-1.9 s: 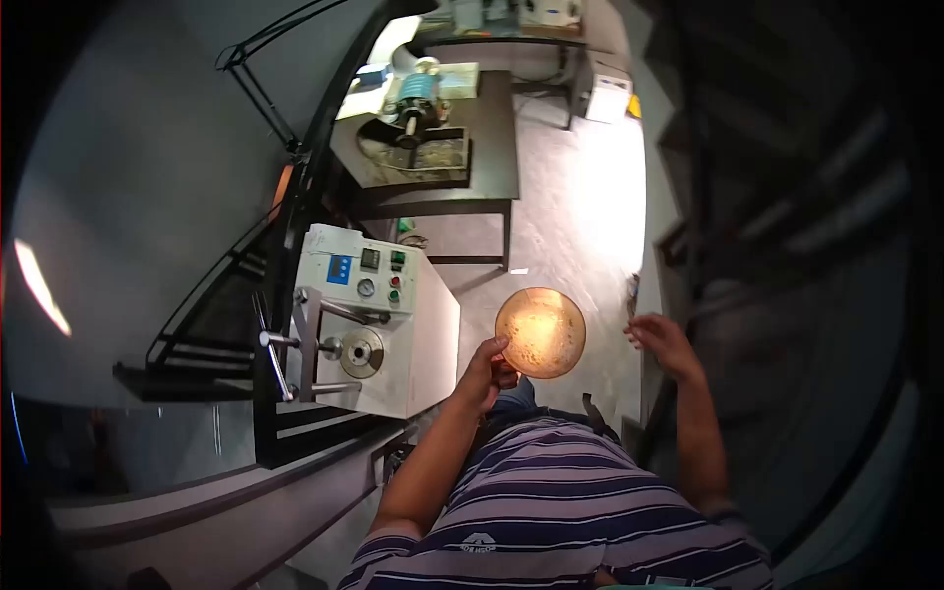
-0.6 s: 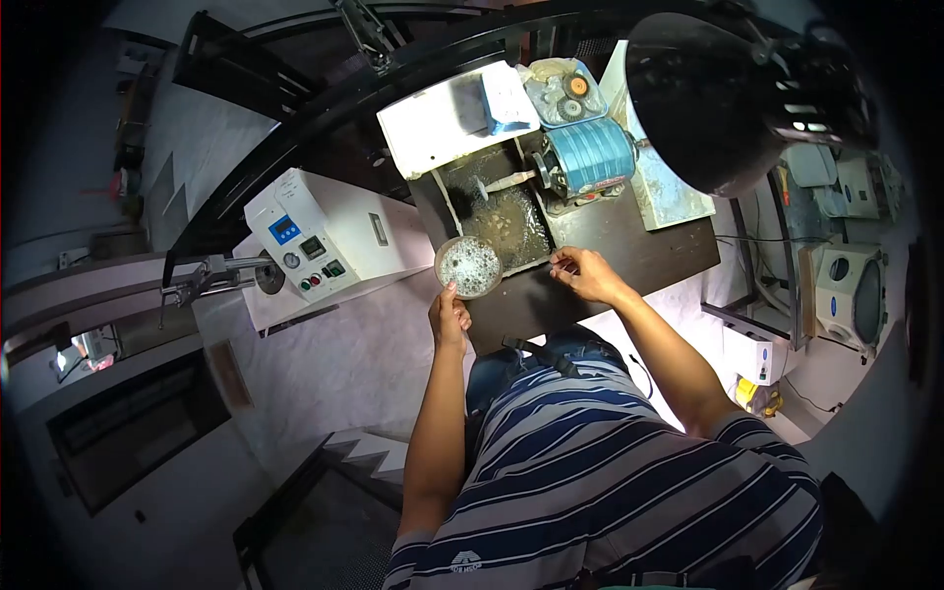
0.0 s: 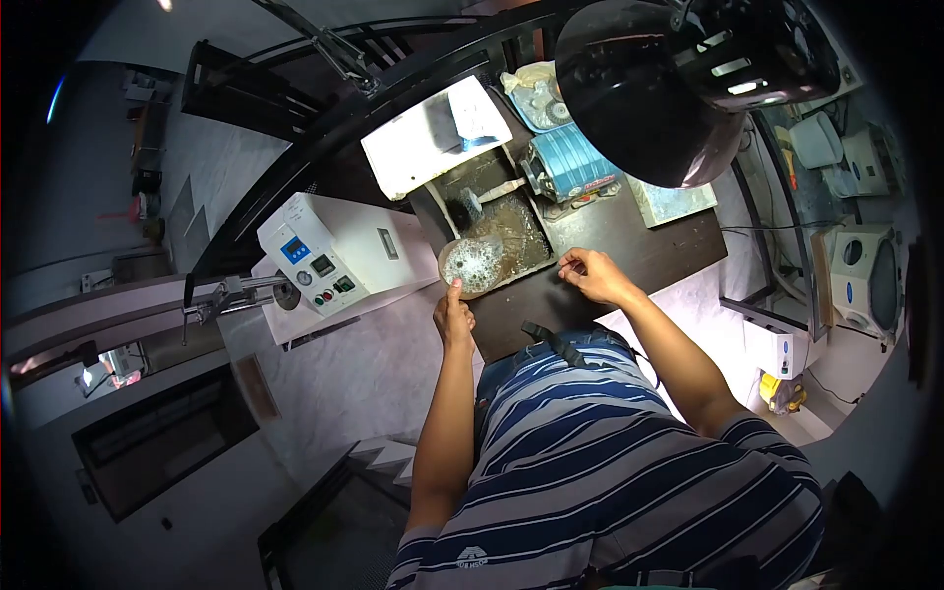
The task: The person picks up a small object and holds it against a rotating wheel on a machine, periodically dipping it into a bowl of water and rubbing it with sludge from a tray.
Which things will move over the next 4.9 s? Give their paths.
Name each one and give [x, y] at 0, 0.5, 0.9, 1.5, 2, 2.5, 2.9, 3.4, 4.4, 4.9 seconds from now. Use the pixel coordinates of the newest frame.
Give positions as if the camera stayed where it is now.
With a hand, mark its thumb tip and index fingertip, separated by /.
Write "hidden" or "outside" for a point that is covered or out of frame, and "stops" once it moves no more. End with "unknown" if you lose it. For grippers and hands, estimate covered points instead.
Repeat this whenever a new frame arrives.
round translucent bowl: [470, 265] [457, 279] [447, 296] [452, 294] [454, 299] [450, 310] [450, 307] [453, 301] [465, 307] [458, 311]
left hand: [456, 279]/[459, 300] [437, 301]/[456, 313] [428, 321]/[448, 327] [430, 322]/[454, 316] [433, 327]/[454, 316] [431, 341]/[451, 326] [430, 334]/[452, 328] [433, 329]/[454, 323] [443, 334]/[463, 327] [438, 341]/[456, 326]
right hand: [564, 274]/[565, 266] [511, 263]/[500, 220] [496, 252]/[483, 231] [510, 228]/[491, 205] [518, 245]/[510, 240] [495, 257]/[470, 241] [508, 233]/[485, 209] [487, 223]/[487, 215] [506, 233]/[511, 214] [521, 235]/[516, 215]

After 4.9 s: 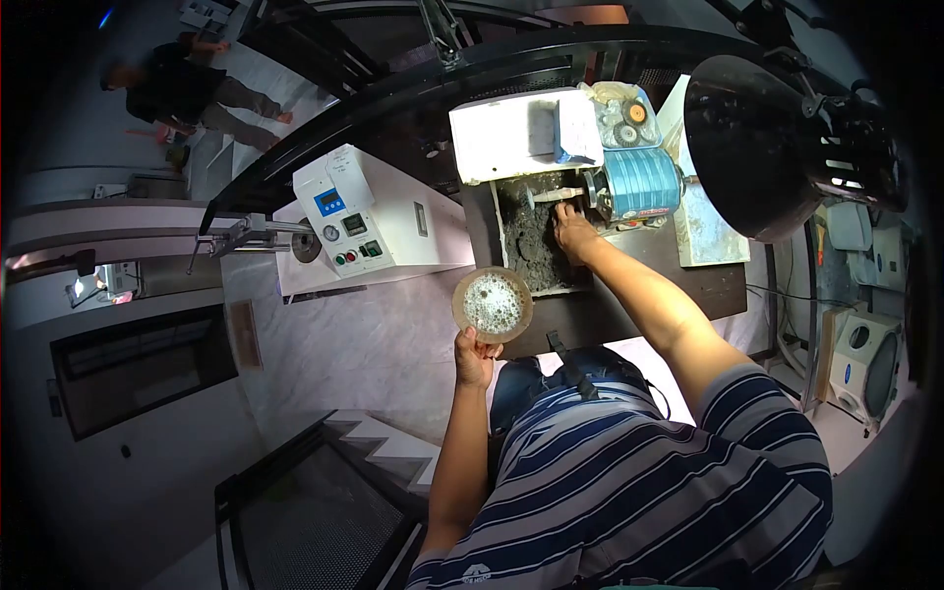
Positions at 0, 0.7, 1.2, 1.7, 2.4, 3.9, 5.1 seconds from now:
round translucent bowl: [493, 304] [475, 303] [473, 307] [475, 300] [490, 277] [501, 264] [498, 270]
left hand: [466, 329]/[486, 318] [449, 331]/[470, 315] [449, 333]/[470, 323] [450, 325]/[470, 313] [468, 294]/[478, 304] [479, 278]/[482, 299] [472, 287]/[480, 309]
right hand: [562, 243]/[561, 223] [563, 224]/[566, 225] [540, 279]/[519, 226] [529, 279]/[513, 245] [551, 246]/[549, 231] [555, 267]/[537, 214] [561, 238]/[553, 221]

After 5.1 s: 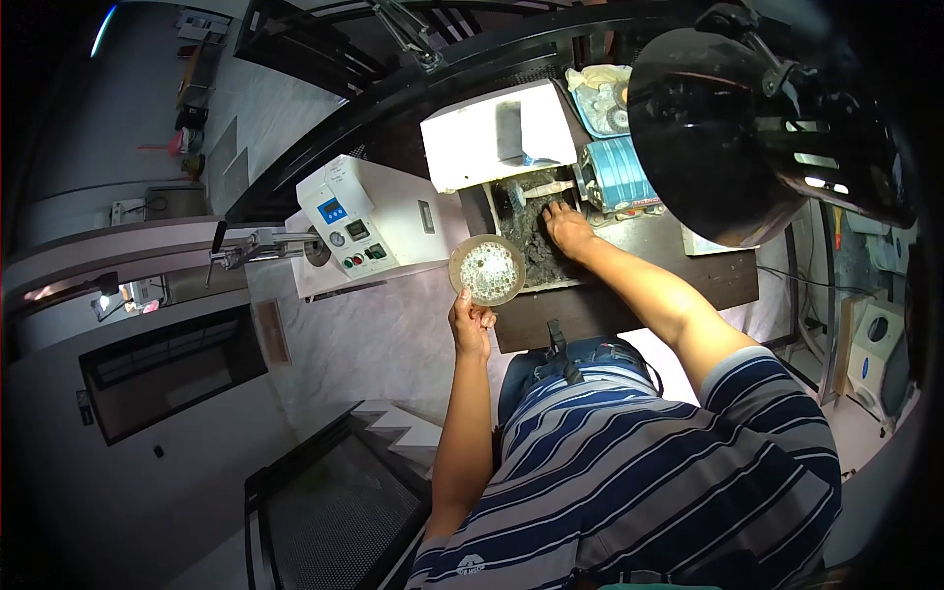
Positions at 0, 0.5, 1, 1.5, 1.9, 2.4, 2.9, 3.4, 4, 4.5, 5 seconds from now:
round translucent bowl: [487, 270] [487, 266] [479, 271] [472, 274] [474, 280] [473, 280] [498, 264] [503, 256] [480, 271] [486, 271] [598, 250]
left hand: [462, 289]/[471, 309] [463, 283]/[474, 302] [453, 293]/[470, 296] [446, 296]/[469, 300] [448, 304]/[467, 294] [445, 304]/[465, 293] [480, 280]/[482, 285] [483, 271]/[488, 283] [456, 290]/[469, 307] [459, 289]/[479, 293] [565, 252]/[563, 265]
right hand: [558, 231]/[549, 214] [555, 246]/[554, 240] [536, 264]/[514, 217] [546, 265]/[532, 220] [533, 230]/[539, 225] [548, 254]/[536, 221] [563, 249]/[558, 233] [560, 255]/[550, 217] [544, 237]/[536, 215] [538, 273]/[537, 245] [530, 269]/[537, 244]

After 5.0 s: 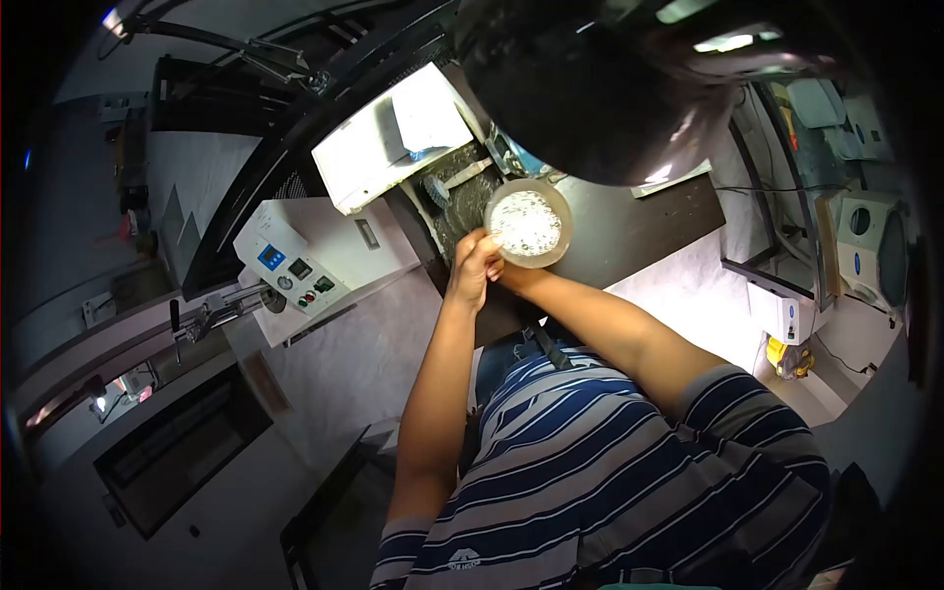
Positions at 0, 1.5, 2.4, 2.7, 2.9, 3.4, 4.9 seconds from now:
round translucent bowl: [528, 223] [592, 209] stops
left hand: [493, 235]/[496, 249] [573, 220]/[571, 225] [551, 207]/[543, 188] [542, 217]/[562, 176] [527, 196]/[558, 169] [542, 218]/[547, 179] [453, 286]/[465, 285]
right hand: [472, 259]/[474, 231] [479, 254]/[484, 228] [484, 265]/[487, 230] [493, 272]/[479, 242] [490, 272]/[482, 238] [503, 270]/[490, 243] [448, 224]/[458, 189]

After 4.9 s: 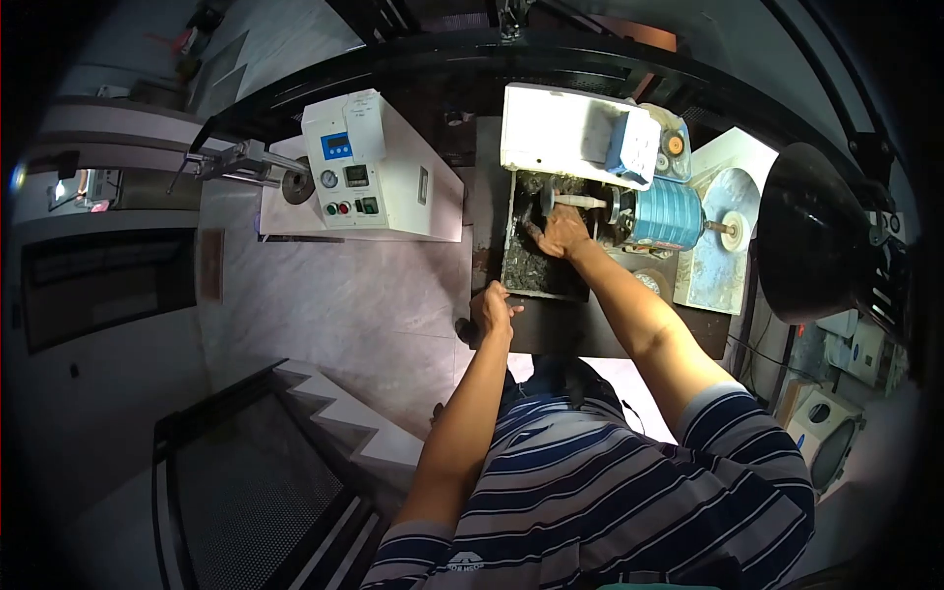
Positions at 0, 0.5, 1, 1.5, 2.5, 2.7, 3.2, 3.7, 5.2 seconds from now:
small pink denture: hidden [518, 302] [513, 315] [513, 316] [489, 317] [483, 312] [461, 305] [487, 301] [500, 280]
left hand: [498, 284]/[504, 289] [498, 284]/[506, 290] [505, 294]/[511, 296] [504, 296]/[508, 306] [490, 286]/[490, 293] [487, 284]/[490, 283] [464, 274]/[471, 268] [475, 259]/[491, 276] [483, 251]/[504, 263]
right hand: [528, 229]/[550, 206] [534, 276]/[551, 253] [525, 246]/[534, 210] [547, 281]/[554, 258] [531, 289]/[534, 249] [536, 268]/[545, 232] [550, 259]/[561, 241] [551, 252]/[551, 247] [553, 274]/[557, 265]

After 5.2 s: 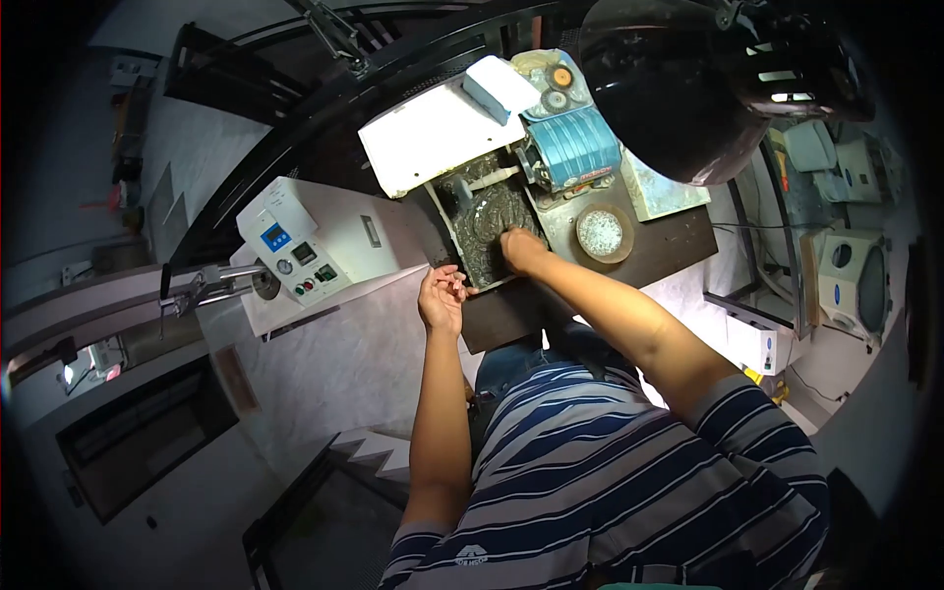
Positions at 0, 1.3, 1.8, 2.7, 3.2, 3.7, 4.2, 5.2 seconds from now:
small blue box: [499, 88] [499, 88] [499, 88] [499, 88] [499, 88] [480, 97] [372, 177] [661, 185]
white hooded splash tray with sludge: [459, 171] [462, 170] [456, 169] [462, 167] [470, 160] [467, 161] [469, 167] [387, 186]
small pink denture: [454, 285] [465, 248] [458, 260] [447, 254] [443, 252] [443, 252] [443, 252] hidden
left hand: [427, 267]/[452, 268] [458, 239]/[466, 240] [452, 253]/[461, 255] [442, 250]/[440, 242] [396, 107]/[394, 93] [452, 95]/[452, 76] [366, 181]/[354, 174] [685, 195]/[683, 181]
right hand: [508, 254]/[510, 243] [516, 258]/[506, 239] [519, 255]/[509, 232] [511, 249]/[510, 227] [512, 252]/[514, 231] [513, 253]/[513, 236] [514, 248]/[512, 240] [464, 268]/[458, 247]

